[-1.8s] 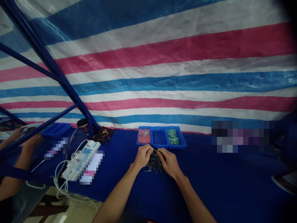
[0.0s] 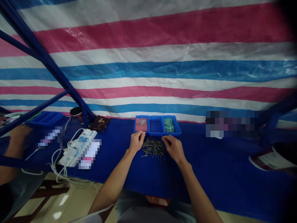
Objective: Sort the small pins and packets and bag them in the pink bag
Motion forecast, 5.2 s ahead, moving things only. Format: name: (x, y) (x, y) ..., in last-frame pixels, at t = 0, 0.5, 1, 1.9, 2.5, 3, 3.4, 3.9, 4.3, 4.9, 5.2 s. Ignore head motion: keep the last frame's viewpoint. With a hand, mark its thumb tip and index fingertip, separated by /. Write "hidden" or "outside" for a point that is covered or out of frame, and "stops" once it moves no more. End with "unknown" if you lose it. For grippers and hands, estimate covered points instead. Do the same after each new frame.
small metal pin: (145, 133) (147, 134) (149, 134) (155, 139) stops
left hand: (145, 134)/(145, 138) (147, 134)/(147, 138) (148, 135)/(148, 139) (155, 139)/(156, 140) stops
right hand: (164, 138)/(161, 138) (163, 143)/(163, 144) (164, 142)/(164, 144) (157, 139)/(156, 141) (155, 142)/(154, 137) (158, 140)/(153, 139) (159, 140)/(155, 140) (158, 140)/(155, 141) stops

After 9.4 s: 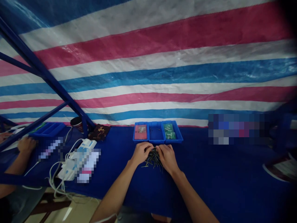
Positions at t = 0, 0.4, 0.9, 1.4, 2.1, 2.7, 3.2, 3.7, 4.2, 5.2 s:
small metal pin: (155, 146) (154, 146) (155, 146) (155, 146) (154, 146) (150, 140) (150, 141) (152, 144) stops
left hand: (152, 147)/(154, 149) (152, 146)/(153, 149) (153, 146)/(153, 149) (152, 146)/(153, 149) (152, 146)/(152, 149) (148, 142)/(148, 142) (149, 142)/(147, 144) (151, 145)/(151, 146) stops
right hand: (157, 147)/(157, 152) (158, 147)/(155, 150) (159, 146)/(157, 151) (159, 146)/(159, 152) (159, 146)/(157, 148) (162, 146)/(159, 147) (161, 146)/(158, 147) (163, 147)/(162, 149) (164, 148)/(163, 151) (162, 149)/(161, 149)

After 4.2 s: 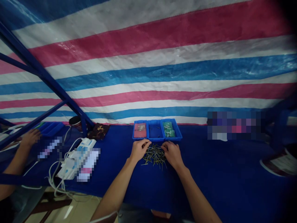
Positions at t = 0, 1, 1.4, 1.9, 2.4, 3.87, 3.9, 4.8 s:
right hand: (163, 146)/(163, 148) (161, 147)/(160, 147) (161, 146)/(160, 148) (157, 146)/(155, 147) (158, 146)/(153, 146) (157, 146)/(153, 145) (157, 146)/(153, 145) (157, 146)/(155, 148)

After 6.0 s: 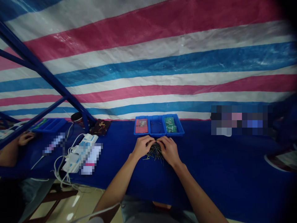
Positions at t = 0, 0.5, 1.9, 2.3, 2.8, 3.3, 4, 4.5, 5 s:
small metal pin: (156, 140) (157, 141) (156, 142) (156, 142) (156, 142) (156, 142) (155, 141) (163, 128) hidden
left hand: (155, 141)/(156, 142) (155, 141)/(157, 143) (155, 142)/(155, 147) (155, 143)/(156, 148) (154, 143)/(153, 148) (155, 143)/(153, 149) (153, 140)/(153, 147) (144, 134)/(146, 139) (145, 134)/(147, 139)
right hand: (159, 141)/(157, 143) (160, 139)/(162, 146) (159, 144)/(156, 148) (157, 143)/(160, 151) (157, 142)/(160, 150) (158, 143)/(161, 150) (159, 141)/(156, 144) (167, 131)/(165, 129) (170, 139)/(167, 140)

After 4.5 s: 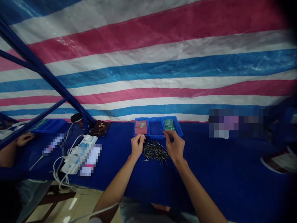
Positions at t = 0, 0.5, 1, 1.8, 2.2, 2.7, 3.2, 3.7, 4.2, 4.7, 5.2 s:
small metal pin: hidden hidden hidden (167, 152) (168, 152) (157, 143) (153, 140) stops
left hand: (144, 135)/(145, 140) (145, 136)/(147, 140) (146, 137)/(148, 142) (150, 140)/(151, 144) (152, 142)/(153, 144) (155, 144)/(157, 143) (153, 141)/(154, 140) (154, 142)/(154, 142) (154, 141)/(154, 141) (154, 142)/(155, 142) (154, 142)/(155, 144)
right hand: (166, 132)/(164, 131) (169, 140)/(166, 142) (172, 152)/(169, 154) (172, 153)/(170, 155) (174, 152)/(171, 155) (163, 142)/(159, 144) (155, 141)/(153, 140) (157, 142)/(153, 141) stops

